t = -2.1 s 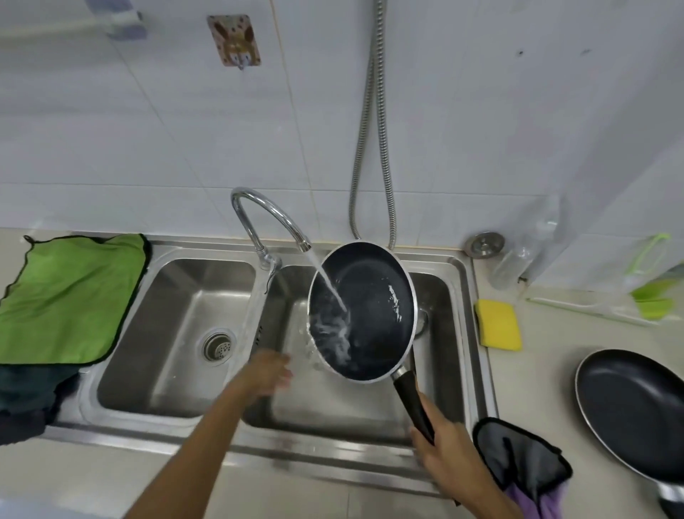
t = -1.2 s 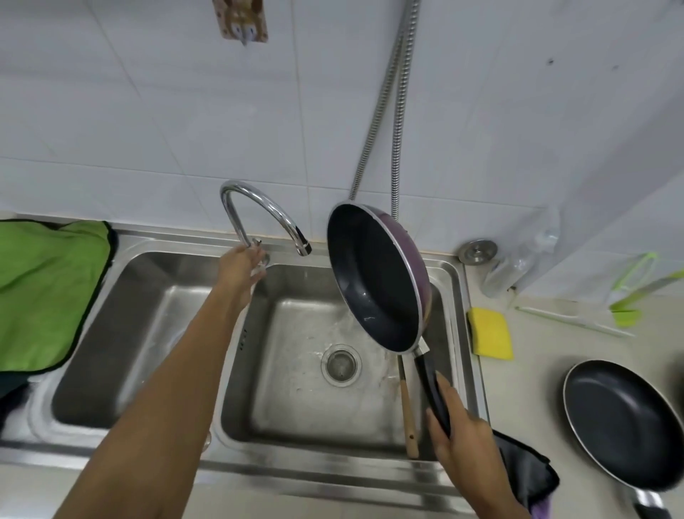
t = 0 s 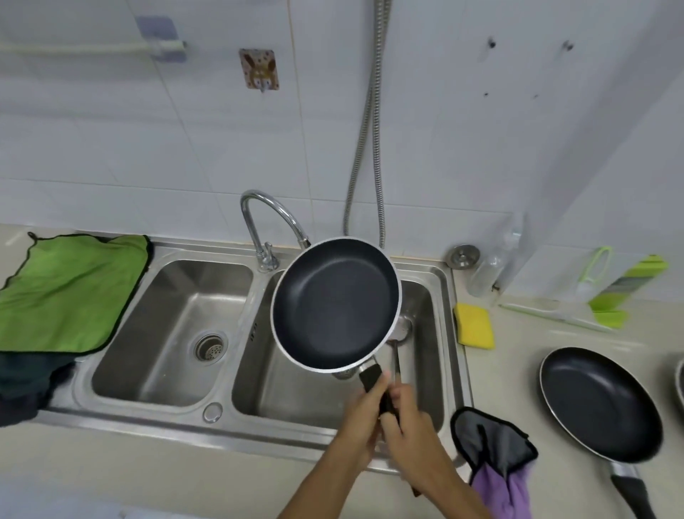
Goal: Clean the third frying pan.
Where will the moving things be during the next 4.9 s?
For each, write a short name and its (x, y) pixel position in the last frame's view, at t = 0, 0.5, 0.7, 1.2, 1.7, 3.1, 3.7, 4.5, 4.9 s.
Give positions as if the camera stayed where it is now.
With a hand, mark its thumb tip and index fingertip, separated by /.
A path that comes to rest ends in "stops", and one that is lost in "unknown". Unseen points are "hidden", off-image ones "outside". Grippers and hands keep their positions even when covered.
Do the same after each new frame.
black frying pan with purple exterior: (337, 306) (348, 318) (366, 349) (386, 337) (418, 312) (434, 270) (386, 282) (396, 300) (362, 299)
purple and gray cloth: (496, 460) (491, 468) (495, 458) (502, 370) (357, 307) (351, 274) (434, 279) (381, 347) (456, 361)
left hand: (393, 375)/(396, 399) (370, 393)/(364, 416) (390, 439)/(382, 466) (411, 446)/(388, 399) (414, 419)/(400, 366) (395, 380)/(406, 332) (372, 382)/(361, 332) (381, 395)/(372, 351) (366, 394)/(352, 354)
right hand: (388, 411)/(385, 399) (478, 470)/(496, 441) (506, 460)/(502, 433) (521, 363)/(519, 340) (361, 339)/(349, 311) (366, 291)/(354, 258) (439, 305)/(420, 276) (390, 359)/(372, 349) (482, 361)/(467, 343)

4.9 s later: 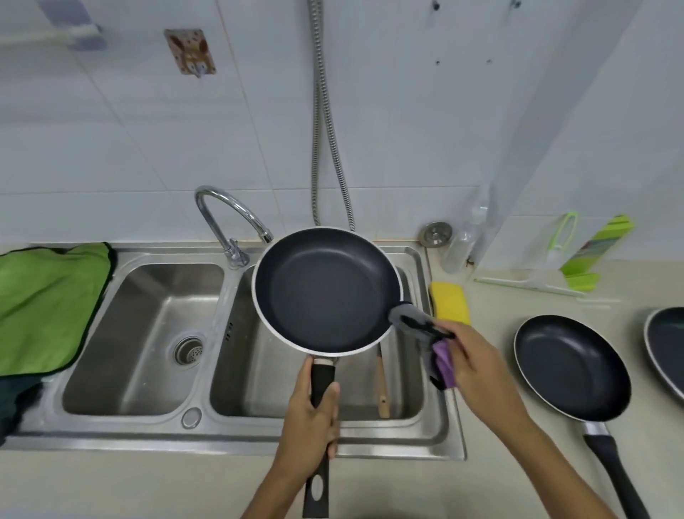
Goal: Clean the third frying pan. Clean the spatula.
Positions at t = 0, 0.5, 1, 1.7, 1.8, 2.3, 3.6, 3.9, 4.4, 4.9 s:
black frying pan with purple exterior: (327, 291) (329, 313) (340, 373) (580, 451) outside outside outside outside outside outside
purple and gray cloth: (430, 342) (458, 375) (472, 396) stops
left hand: (337, 387)/(321, 348) (354, 405)/(340, 370) (365, 431)/(355, 397) (558, 506)/(541, 458) (640, 508)/(605, 454) outside outside outside outside outside
right hand: (450, 342)/(434, 326) (447, 409)/(447, 377) (390, 501)/(393, 453) outside outside outside outside outside outside outside

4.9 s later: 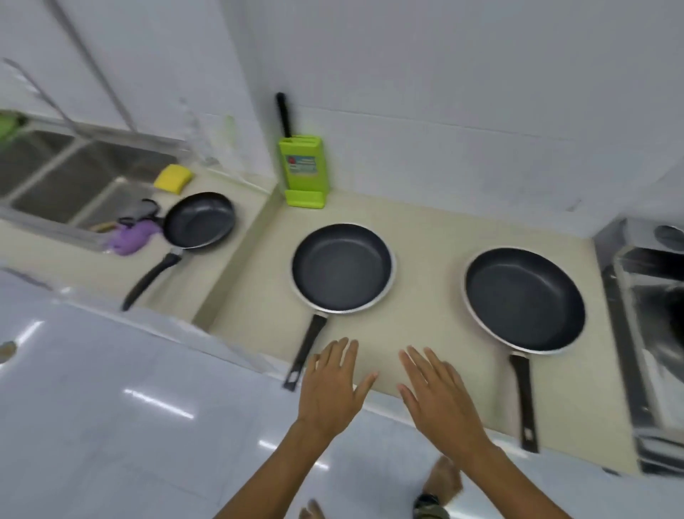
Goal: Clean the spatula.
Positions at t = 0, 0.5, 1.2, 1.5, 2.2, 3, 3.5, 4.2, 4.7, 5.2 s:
metal spatula with wooden handle: (104, 226) (104, 226) (104, 226) (104, 226) (128, 201) (76, 175) (61, 164) (64, 163) (80, 176) (59, 171)
yellow sponge: (173, 178) (173, 178) (173, 178) (173, 178) (173, 178) (159, 168) (113, 149) (102, 147) (93, 139) (175, 159)
left hand: (362, 372)/(344, 354) (20, 307)/(11, 296) outside outside/(14, 164) (86, 175)/(96, 186) (80, 171)/(75, 178) (60, 160)/(55, 169) (61, 158)/(63, 167) (57, 194)/(59, 181) (62, 167)/(56, 175)
right hand: (392, 387)/(398, 365) (60, 311)/(86, 285) outside/(11, 169) (26, 177)/(55, 179) (115, 205)/(127, 209) (149, 178)/(161, 170) (118, 157)/(120, 154) (103, 156)/(108, 154) (99, 146)/(108, 149) (166, 170)/(185, 167)

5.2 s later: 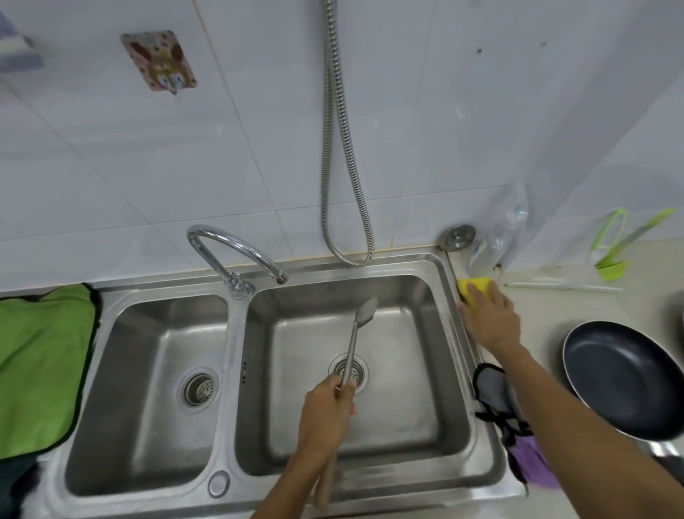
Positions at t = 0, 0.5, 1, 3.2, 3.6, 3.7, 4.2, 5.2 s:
purple and gray cloth: (513, 430) (513, 430) (513, 430) (513, 430) (513, 430) (513, 430) (513, 430) (378, 286)
metal spatula with wooden handle: (345, 385) (351, 352) (362, 365) (379, 366) (374, 375) (373, 380) (363, 387) (370, 405)
yellow sponge: (474, 288) (484, 299) stops
left hand: (351, 378)/(353, 397) (359, 347)/(371, 356) (250, 296)/(238, 274) (244, 296)/(244, 292) (281, 336)/(284, 335) (311, 367)/(316, 367) (373, 390)/(380, 391) (370, 407)/(374, 431)
right hand: (461, 307)/(472, 291) (352, 365)/(348, 367) (367, 374)/(357, 366) (386, 386)/(377, 370) (380, 389)/(370, 380) (378, 395)/(367, 386) (479, 414)/(485, 396) (376, 306)/(362, 289)

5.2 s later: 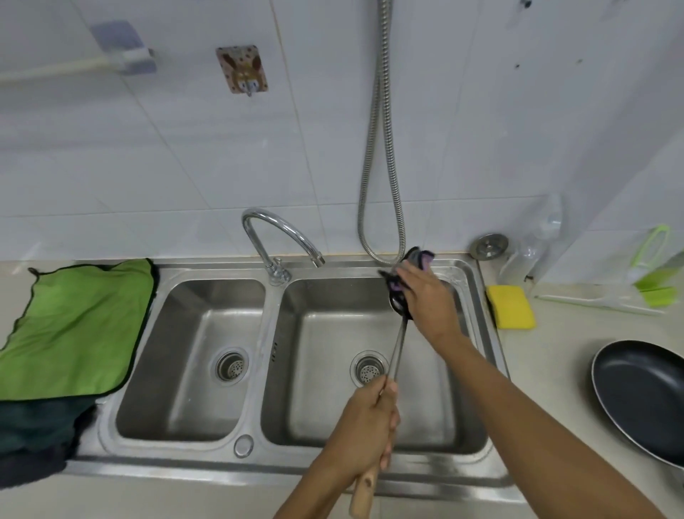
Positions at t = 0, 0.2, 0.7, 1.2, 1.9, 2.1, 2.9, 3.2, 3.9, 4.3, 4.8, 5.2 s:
purple and gray cloth: (406, 280) (402, 296) (379, 331) (414, 280) (435, 307) (422, 298) (414, 325) (376, 375) (479, 317) (528, 384) (538, 404) (538, 404)
metal spatula with wooden handle: (390, 380) (395, 386) (382, 380) (399, 362) (401, 368) (390, 363) (395, 374) (382, 381) (374, 394) (403, 411) (419, 433) (445, 495)
left hand: (390, 381)/(392, 404) (402, 385)/(401, 406) (391, 379)/(397, 393) (394, 376)/(395, 349) (378, 419)/(393, 375) (378, 393)/(388, 361) (398, 382)/(395, 385) (386, 384)/(390, 392) (378, 400)/(379, 409) (405, 419)/(407, 422) (427, 442)/(432, 443) outside
right hand: (403, 299)/(390, 281) (403, 307)/(394, 289) (383, 334)/(372, 322) (418, 311)/(408, 295) (437, 278)/(435, 291) (404, 303)/(398, 299) (405, 298)/(405, 310) (366, 354)/(377, 369) (487, 295)/(492, 304) (526, 402)/(535, 383) (498, 466)/(494, 436) outside

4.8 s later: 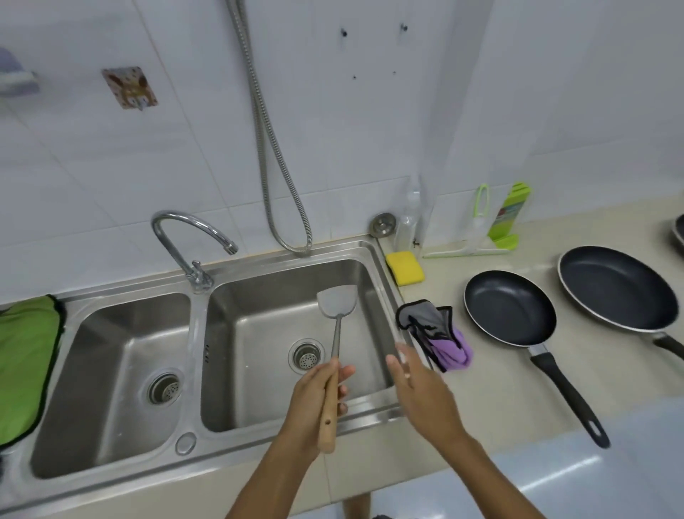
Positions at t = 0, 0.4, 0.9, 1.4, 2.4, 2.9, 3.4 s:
metal spatula with wooden handle: (335, 362) (357, 395) (525, 402) outside outside outside outside
left hand: (341, 365)/(347, 368) (375, 418)/(376, 413) (540, 420)/(535, 415) outside outside outside outside
right hand: (390, 361)/(391, 349) (372, 503)/(388, 449) outside/(557, 454) outside outside outside outside

